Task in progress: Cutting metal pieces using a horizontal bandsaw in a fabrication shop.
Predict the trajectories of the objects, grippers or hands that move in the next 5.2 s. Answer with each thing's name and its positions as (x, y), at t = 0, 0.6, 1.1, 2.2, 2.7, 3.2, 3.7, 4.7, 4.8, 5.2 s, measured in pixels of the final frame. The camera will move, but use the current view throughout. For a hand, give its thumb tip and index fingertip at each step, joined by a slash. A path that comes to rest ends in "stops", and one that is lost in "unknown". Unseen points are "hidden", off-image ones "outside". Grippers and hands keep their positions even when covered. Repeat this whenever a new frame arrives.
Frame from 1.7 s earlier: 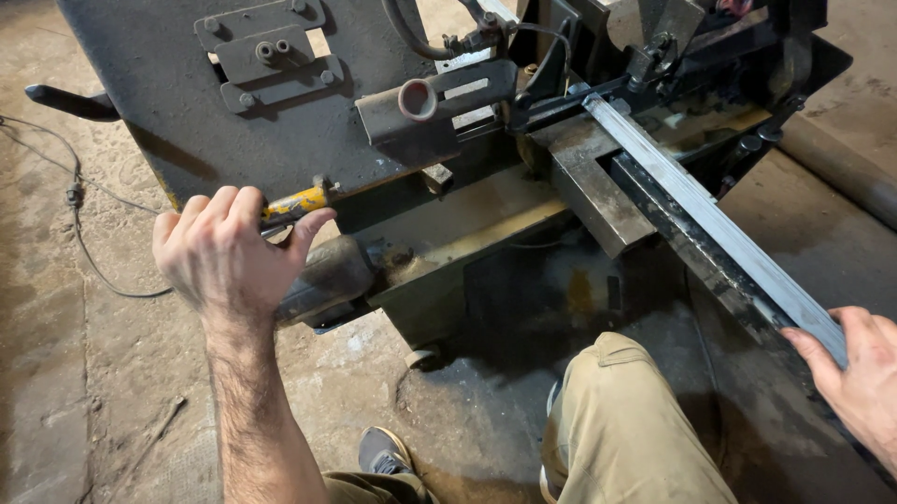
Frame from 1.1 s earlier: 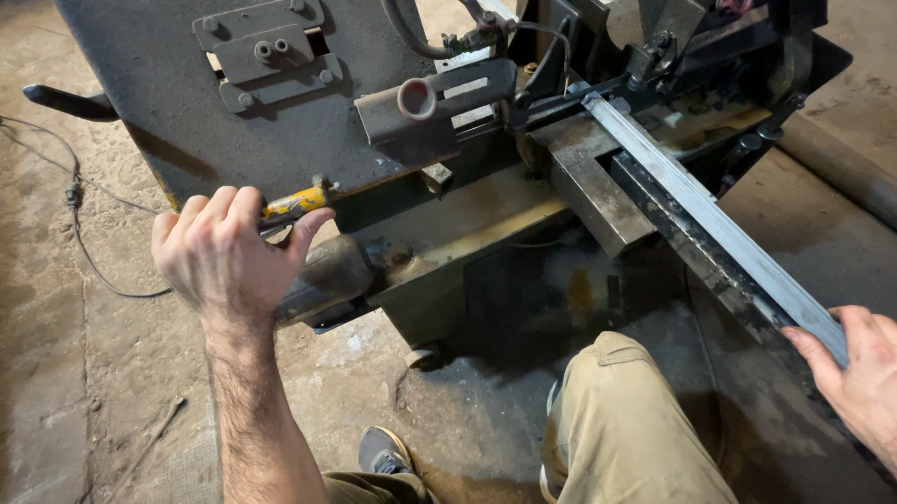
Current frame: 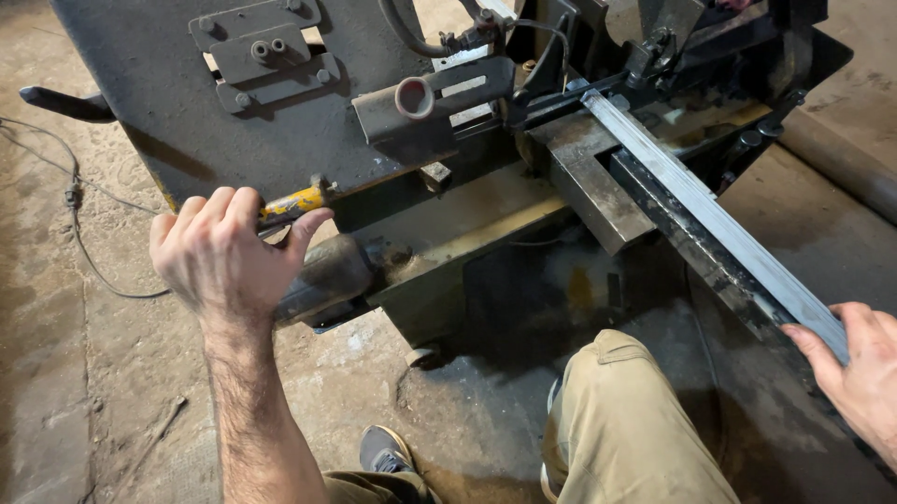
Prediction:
left hand: (331, 214)/(253, 240) (332, 212)/(254, 238) (333, 211)/(254, 236) (330, 212)/(256, 239) (331, 213)/(254, 239) (282, 197)/(256, 222) (261, 198)/(256, 229) (254, 204)/(253, 227) stops
right hand: (790, 325)/(836, 325) (791, 330)/(837, 331) (794, 331)/(838, 333) (795, 337)/(840, 339) (794, 333)/(841, 334) (801, 342)/(839, 348) (794, 335)/(842, 333) (788, 333)/(834, 334) stops

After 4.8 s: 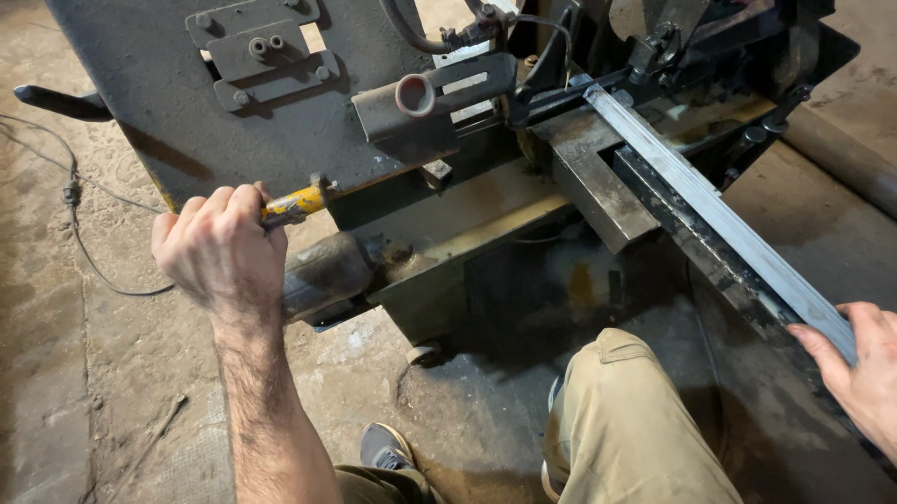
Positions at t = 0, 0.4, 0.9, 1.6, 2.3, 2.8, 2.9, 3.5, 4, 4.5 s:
right hand: (796, 326)/(845, 326) (795, 331)/(838, 327) (795, 329)/(842, 329) (796, 331)/(843, 332) (799, 328)/(844, 327) (799, 330)/(847, 332) (799, 331)/(847, 333) (799, 333)/(848, 334) (800, 334)/(848, 335) (809, 338)/(856, 341)

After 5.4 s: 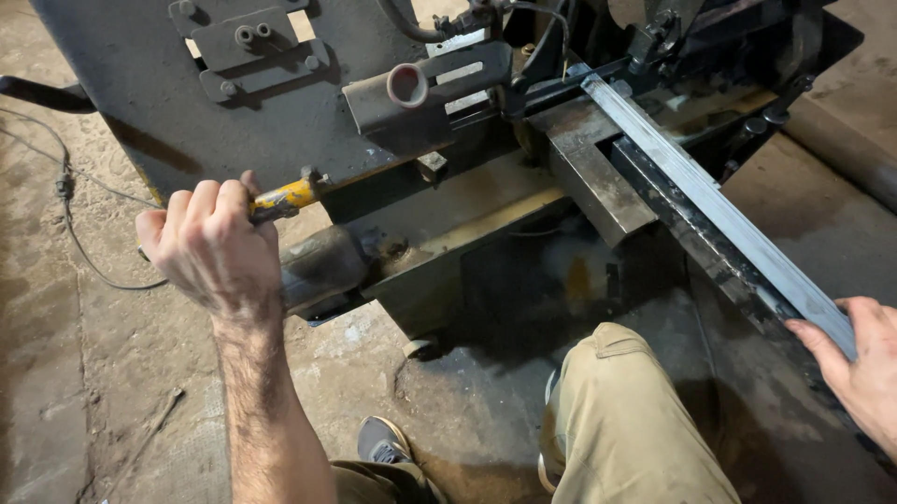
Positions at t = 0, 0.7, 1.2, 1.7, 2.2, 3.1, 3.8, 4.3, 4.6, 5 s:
left hand: (241, 181)/(242, 213) (244, 212)/(247, 201) (241, 207)/(251, 208) (245, 210)/(255, 211) (243, 212)/(255, 213) (245, 210)/(254, 215) (252, 212)/(256, 217) (251, 214)/(256, 213) (248, 215)/(257, 215) (244, 218)/(253, 220)
right hand: (794, 324)/(842, 322) (801, 329)/(852, 326) (802, 341)/(851, 334) (805, 346)/(850, 344) (804, 347)/(850, 342) (802, 347)/(845, 337) (799, 339)/(847, 330) (798, 342)/(839, 337) stops

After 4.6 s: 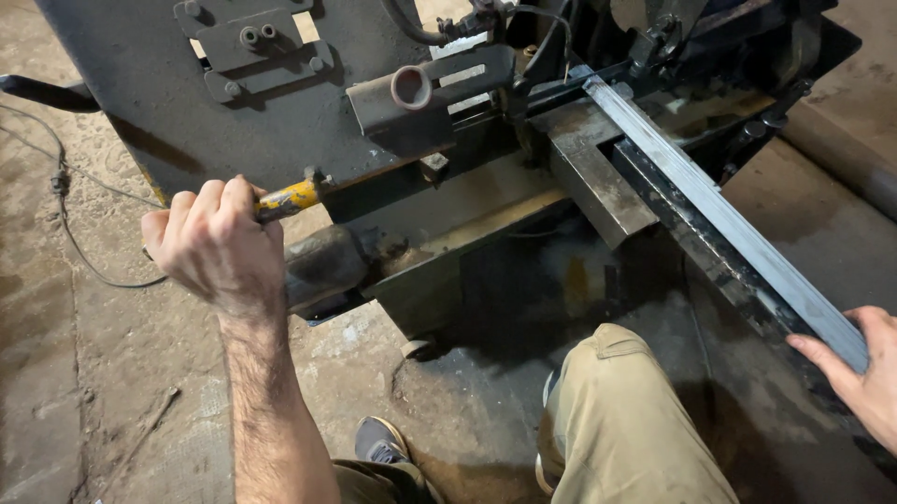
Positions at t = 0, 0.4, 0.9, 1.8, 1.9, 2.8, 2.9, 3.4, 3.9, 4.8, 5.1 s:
grey bandsaw head with yellow handle: (332, 69) (331, 69) (329, 70) (327, 71) (328, 72) (325, 70) (324, 68) (332, 70) (316, 66) (314, 84) (319, 86)
right hand: (793, 340)/(837, 334) (793, 341)/(835, 331) (792, 338)/(835, 328) (790, 332)/(831, 331) (789, 333)/(833, 329) (785, 330)/(825, 328) (784, 327)/(825, 325) (787, 329)/(829, 328) (768, 297)/(816, 281) (734, 299)/(791, 292) (736, 299)/(793, 296)

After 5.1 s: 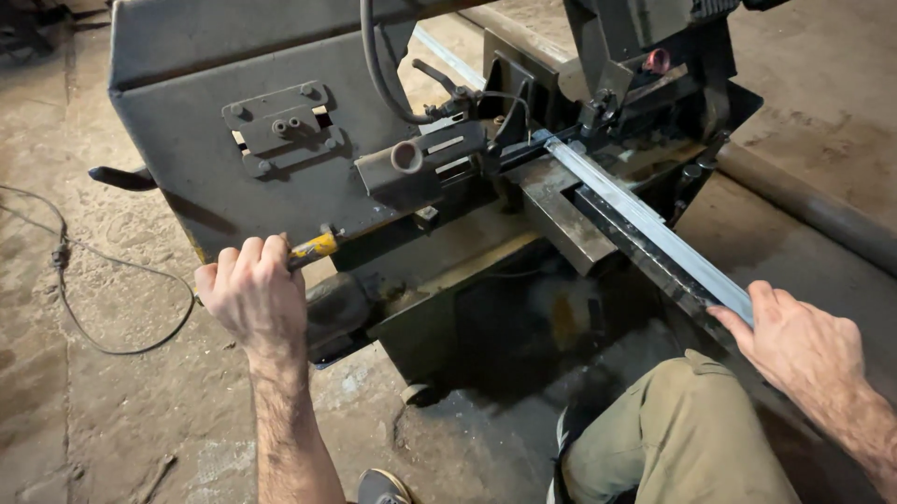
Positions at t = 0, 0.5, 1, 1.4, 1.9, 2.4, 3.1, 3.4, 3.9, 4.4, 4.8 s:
left hand: (279, 253)/(282, 246) (269, 232)/(271, 244) (268, 232)/(272, 244) (267, 229)/(273, 250) (266, 232)/(272, 246) (265, 232)/(270, 255) (266, 242)/(273, 257) stops
right hand: (715, 318)/(766, 312) (730, 324)/(782, 324) (731, 325)/(783, 327) (735, 324)/(788, 327) (734, 317)/(788, 322) (732, 316)/(784, 316) (734, 315)/(788, 320) (737, 316)/(790, 319) (732, 312)/(785, 315) stops

